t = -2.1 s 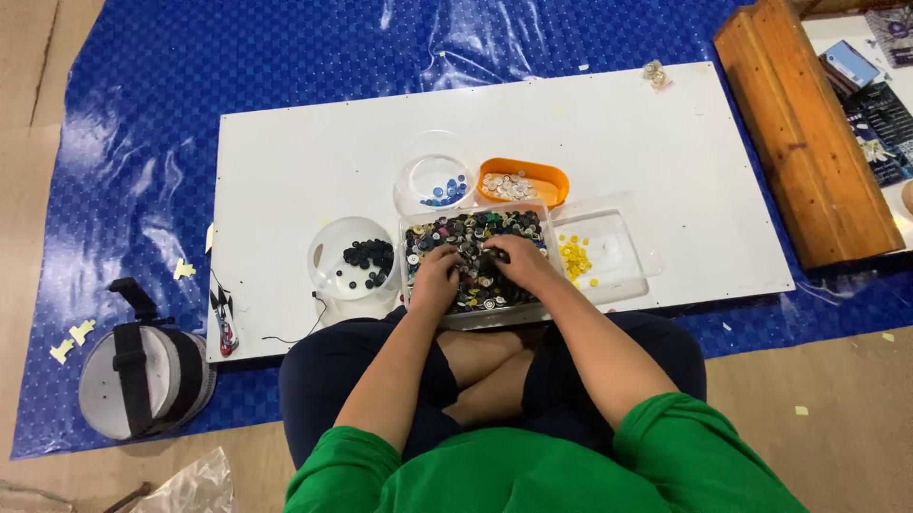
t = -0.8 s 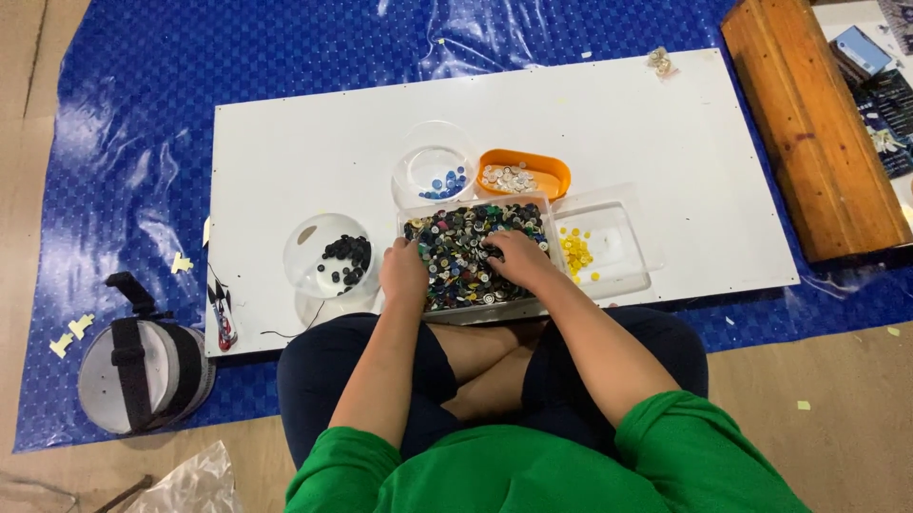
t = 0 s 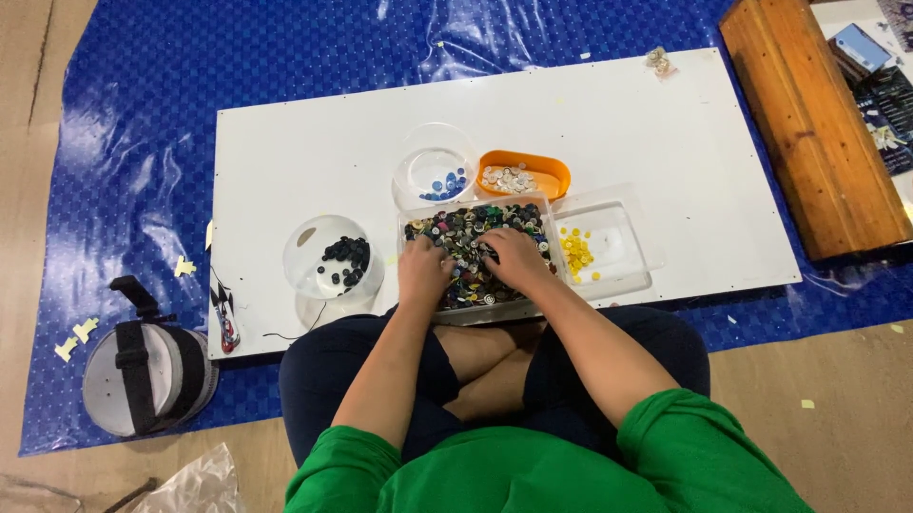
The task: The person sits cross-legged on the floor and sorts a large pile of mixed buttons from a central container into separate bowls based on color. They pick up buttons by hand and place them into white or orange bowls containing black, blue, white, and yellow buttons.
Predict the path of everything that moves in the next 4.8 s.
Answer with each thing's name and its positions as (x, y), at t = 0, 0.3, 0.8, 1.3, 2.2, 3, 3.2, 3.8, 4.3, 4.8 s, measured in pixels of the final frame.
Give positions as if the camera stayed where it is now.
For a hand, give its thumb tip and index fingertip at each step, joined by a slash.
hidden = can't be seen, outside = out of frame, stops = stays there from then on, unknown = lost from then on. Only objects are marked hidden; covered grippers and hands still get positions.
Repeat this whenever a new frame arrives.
clear round bowl of black buttons: (327, 258) (327, 258) (315, 261) (332, 263) (347, 259) stops
left hand: (451, 261)/(444, 258) (450, 252)/(452, 247) (399, 251)/(365, 228) (401, 255)/(390, 233) (429, 267)/(432, 264) (430, 269)/(437, 260) (430, 265)/(439, 255) (445, 260)/(450, 251) (439, 262)/(441, 256) (381, 260)/(374, 262)
right hand: (485, 255)/(478, 240) (472, 265)/(467, 253) (442, 264)/(434, 254) (450, 253)/(453, 259) (529, 181)/(531, 188) (519, 207)/(512, 204) (518, 234)/(512, 230) (511, 246)/(506, 246) (499, 252)/(495, 249) (501, 254)/(498, 250)

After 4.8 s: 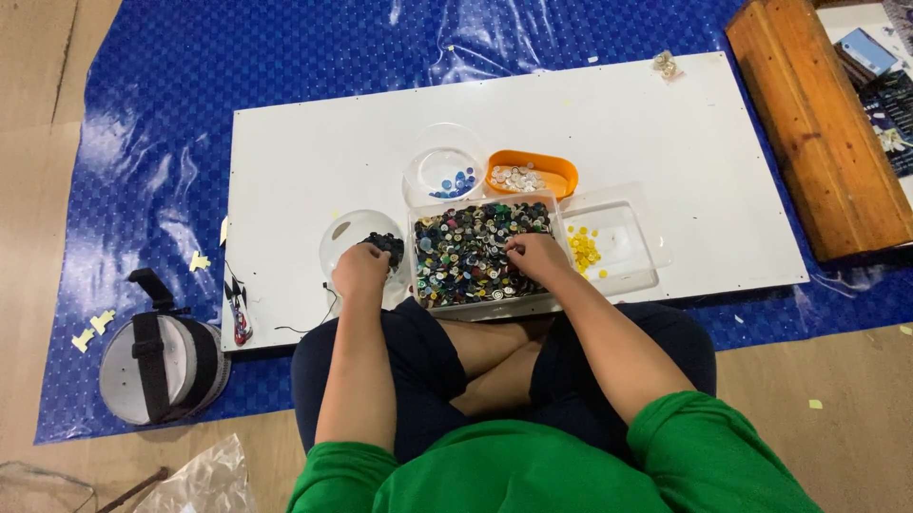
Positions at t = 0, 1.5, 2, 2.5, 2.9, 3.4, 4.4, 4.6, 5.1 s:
left hand: (391, 259)/(384, 261) (454, 272)/(455, 262) (465, 273)/(463, 261) (475, 281)/(473, 274) (472, 280)/(472, 275) (478, 279)/(477, 275) (483, 288)/(479, 279) (486, 299)/(482, 274) (472, 292)/(474, 275)
right hand: (509, 254)/(506, 251) (522, 249)/(513, 251) (513, 239)/(505, 225) (503, 237)/(501, 230) (503, 236)/(503, 237) (502, 227)/(498, 229) (470, 195)/(475, 189) (486, 198)/(488, 196) (507, 296)/(501, 280)

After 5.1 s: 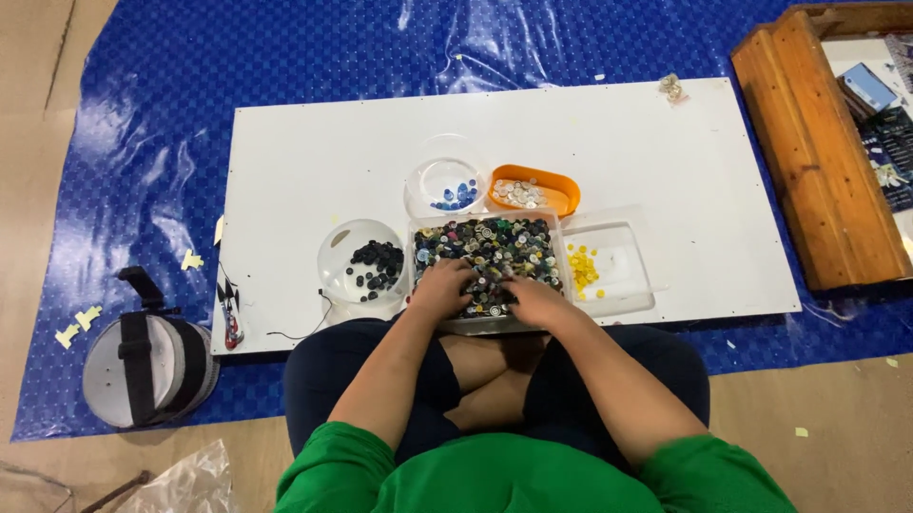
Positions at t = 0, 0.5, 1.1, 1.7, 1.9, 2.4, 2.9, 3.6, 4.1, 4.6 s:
right hand: (508, 302)/(503, 286) (508, 280)/(515, 246) (495, 290)/(494, 264) (505, 250)/(501, 236) (501, 250)/(502, 243) (509, 248)/(505, 246) (498, 227)/(496, 225) (489, 209)/(491, 211) (488, 208)/(491, 208) (502, 212)/(502, 220)

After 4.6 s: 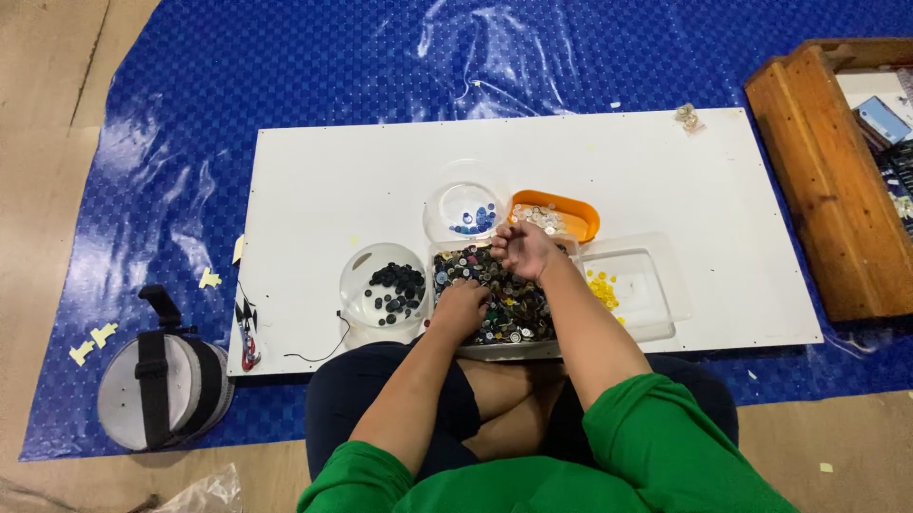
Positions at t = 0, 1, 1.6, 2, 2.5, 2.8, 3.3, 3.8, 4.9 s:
left hand: (485, 305)/(485, 301) (485, 305)/(483, 270) (479, 303)/(482, 283) (470, 288)/(476, 283) (483, 302)/(488, 281) stops
right hand: (508, 225)/(508, 233) (522, 286)/(534, 268) (493, 291)/(491, 276) (522, 275)/(514, 271) (509, 287)/(511, 281) (511, 282)/(510, 278) (511, 284)/(514, 286) (523, 264)/(523, 262) (514, 269)/(513, 258)

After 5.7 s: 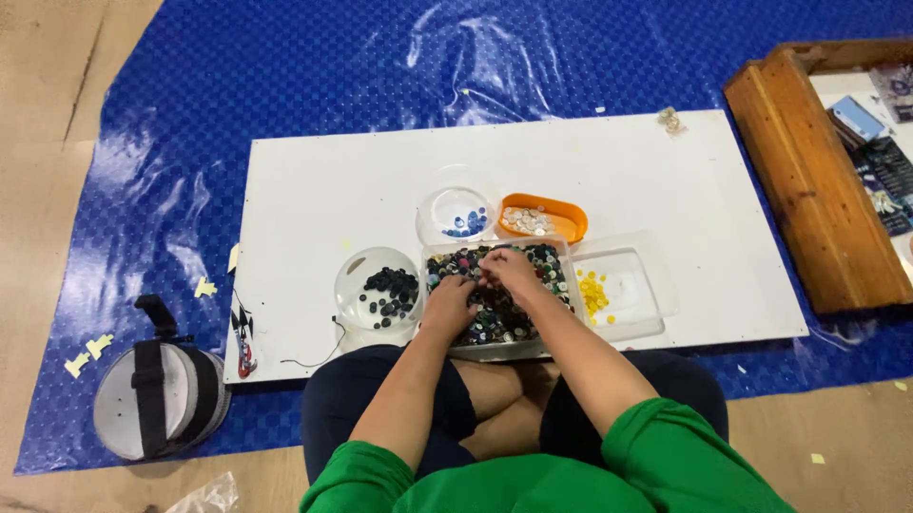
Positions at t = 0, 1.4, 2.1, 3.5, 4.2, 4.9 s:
left hand: (476, 306)/(475, 286) (475, 300)/(476, 286) (498, 328)/(488, 286) (496, 319)/(485, 278) (490, 325)/(485, 292) (474, 309)/(479, 294)
right hand: (478, 261)/(479, 263) (501, 261)/(500, 251) (501, 319)/(492, 282) (504, 288)/(515, 258) (503, 318)/(492, 287) (514, 326)/(509, 281)

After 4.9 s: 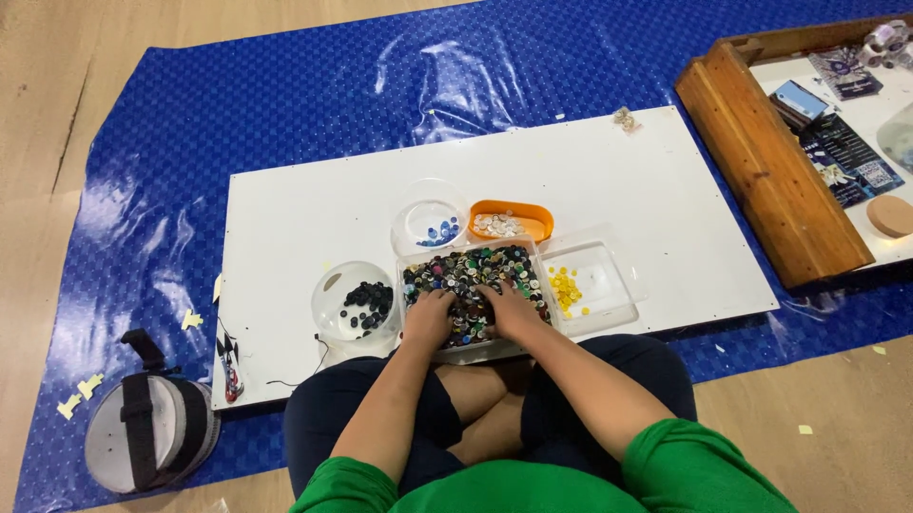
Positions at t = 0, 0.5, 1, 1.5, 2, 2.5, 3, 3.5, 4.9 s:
left hand: (449, 318)/(452, 303) (450, 312)/(454, 305) (450, 309)/(451, 304) (466, 321)/(451, 280) (458, 319)/(456, 295) (444, 305)/(445, 297) (450, 309)/(447, 302) (459, 315)/(450, 306) (463, 314)/(459, 297)
right hand: (486, 330)/(478, 286) (494, 297)/(485, 281) (484, 305)/(500, 272) (474, 311)/(468, 283) (487, 287)/(477, 281) (488, 286)/(480, 282) (473, 288)/(476, 285) (465, 292)/(465, 287) (457, 246)/(467, 250)

